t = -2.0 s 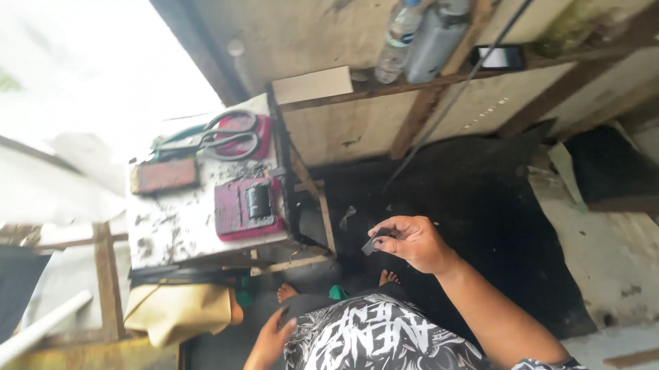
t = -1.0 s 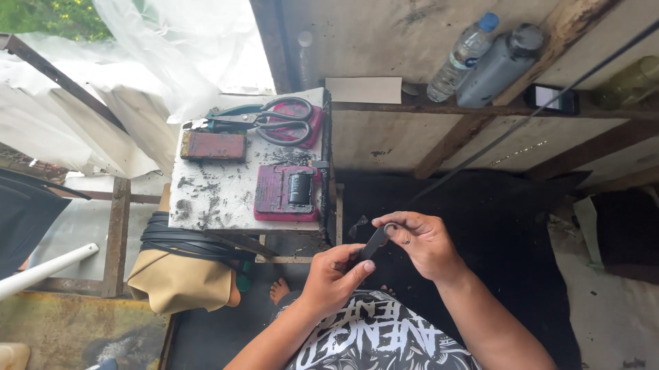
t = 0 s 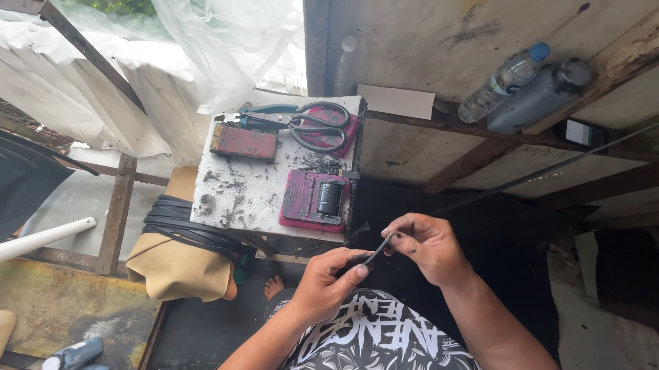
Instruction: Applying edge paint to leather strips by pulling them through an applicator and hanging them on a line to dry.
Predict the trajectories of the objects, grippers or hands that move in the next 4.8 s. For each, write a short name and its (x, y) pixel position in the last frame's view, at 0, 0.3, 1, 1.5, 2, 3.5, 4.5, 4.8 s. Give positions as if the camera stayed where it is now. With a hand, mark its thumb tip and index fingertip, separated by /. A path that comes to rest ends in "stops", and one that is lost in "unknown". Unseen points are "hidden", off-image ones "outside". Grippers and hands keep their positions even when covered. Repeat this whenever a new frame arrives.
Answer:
black leather strip: (378, 250) (355, 260) (309, 241) (243, 189) (241, 188) (365, 210) (341, 223) (287, 195)
left hand: (367, 269)/(374, 257) (344, 274)/(346, 256) (255, 266)/(254, 246) (173, 187)/(167, 184) (179, 178)/(173, 184) (328, 198)/(317, 205) (320, 209)/(320, 209) (239, 191)/(242, 179)
right hand: (391, 239)/(384, 235) (378, 256)/(375, 247) (386, 228)/(387, 219) (341, 199)/(330, 194) (332, 195)/(325, 197) (477, 236)/(473, 234) (377, 227)/(364, 222) (367, 205)/(354, 201)

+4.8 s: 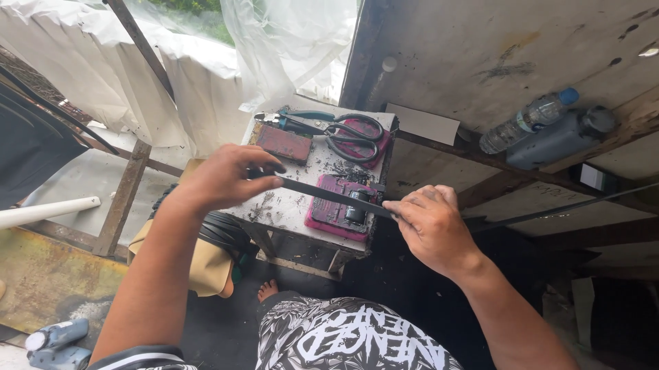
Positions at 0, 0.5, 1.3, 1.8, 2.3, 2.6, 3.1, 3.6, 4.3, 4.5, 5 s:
black leather strip: (324, 194) (302, 186) (369, 209) (398, 220) (400, 218) (387, 213) (320, 192) (343, 201) (402, 222) (406, 229) (402, 223)
left hand: (281, 184)/(284, 173) (260, 176)/(258, 171) (325, 196)/(322, 197) (359, 205)/(354, 203) (375, 193)/(359, 201) (366, 193)/(361, 198) (268, 179)/(268, 171) (293, 184)/(287, 184) (361, 202)/(347, 208) (365, 209)/(352, 206) (376, 211)/(369, 203)
right hand: (399, 214)/(386, 209) (372, 209)/(359, 203) (441, 231)/(429, 227) (469, 246)/(458, 240) (469, 245)/(452, 239) (430, 229)/(415, 219) (401, 213)/(387, 208) (421, 223)/(407, 219) (479, 251)/(469, 241) (476, 256)/(469, 245) (445, 234)/(427, 227)

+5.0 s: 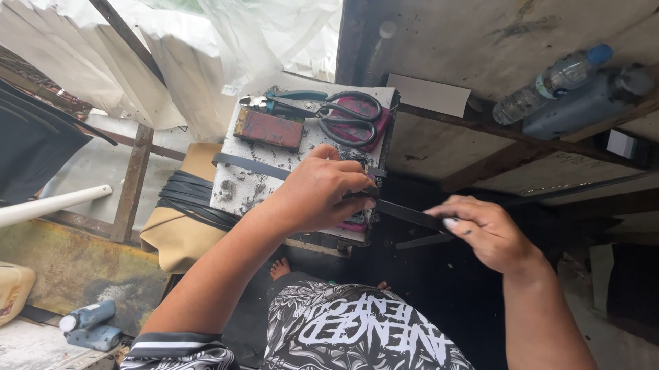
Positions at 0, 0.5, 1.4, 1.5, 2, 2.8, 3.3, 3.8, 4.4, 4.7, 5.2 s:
black leather strip: (402, 213) (331, 190) (366, 200) (378, 203) (410, 212) (388, 203) (315, 183) (299, 180) (371, 201) (408, 209) (423, 218)
left hand: (371, 202)/(364, 194) (275, 180)/(276, 167) (309, 186)/(305, 188) (321, 190)/(316, 191) (353, 193)/(344, 192) (354, 183)/(350, 185) (255, 169)/(255, 158) (246, 167)/(243, 163) (309, 185)/(305, 185) (338, 193)/(337, 190) (359, 189)/(355, 185)
right hand: (449, 222)/(430, 214) (407, 209)/(393, 202) (439, 219)/(424, 213) (451, 222)/(435, 218) (475, 232)/(463, 227) (430, 211)/(410, 205) (388, 202)/(376, 196) (372, 198)/(359, 194) (439, 218)/(430, 217) (471, 226)/(461, 224) (484, 235)/(472, 227)

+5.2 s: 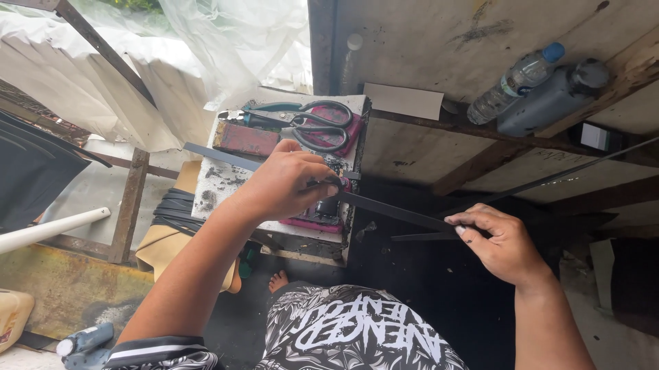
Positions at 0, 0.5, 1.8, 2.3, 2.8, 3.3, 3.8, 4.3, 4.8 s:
black leather strip: (399, 214) (389, 207) (299, 188) (356, 201) (400, 210) (412, 216) (379, 206) (316, 190) (329, 195)
left hand: (335, 188)/(331, 185) (343, 185)/(335, 186) (240, 175)/(237, 173) (290, 186)/(286, 188) (324, 193)/(322, 188) (337, 186)/(331, 183) (319, 189)/(319, 178) (236, 176)/(234, 169) (253, 180)/(248, 180)
right hand: (461, 227)/(449, 221) (433, 210)/(412, 211) (364, 199)/(352, 198) (417, 214)/(407, 213) (451, 220)/(441, 218) (463, 218)/(444, 214) (415, 210)/(398, 205) (380, 203)/(367, 200) (392, 207)/(379, 204)

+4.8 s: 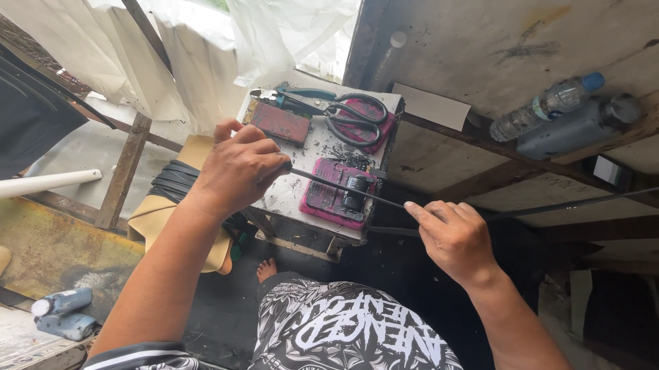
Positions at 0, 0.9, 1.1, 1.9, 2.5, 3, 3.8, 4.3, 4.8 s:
black leather strip: (360, 193) (429, 220) (426, 218) (450, 229) (469, 235) (480, 241) (614, 251) (611, 247) (588, 239)
left hand: (285, 167)/(280, 167) (334, 187)/(332, 186) (326, 184)/(320, 184) (339, 189)/(331, 190) (349, 190)/(335, 192) (360, 194)/(352, 194) (459, 223)/(442, 214) (449, 247)/(438, 248) (436, 255)/(432, 259)
right hand: (422, 214)/(409, 210) (487, 241)/(478, 241) (493, 243)/(478, 237) (520, 257)/(505, 247) (535, 265)/(525, 255) (549, 272)/(538, 260) (632, 308)/(632, 293) (615, 292)/(614, 277) (596, 281)/(598, 264)

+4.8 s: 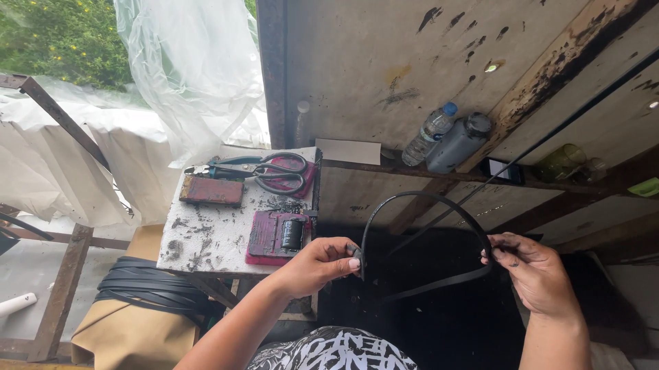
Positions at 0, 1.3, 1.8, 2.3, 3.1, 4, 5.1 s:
black leather strip: (468, 219) (479, 266) (587, 337) outside outside outside outside
right hand: (498, 253)/(494, 239) (503, 285)/(497, 274) (605, 359)/(599, 353) outside outside outside unknown

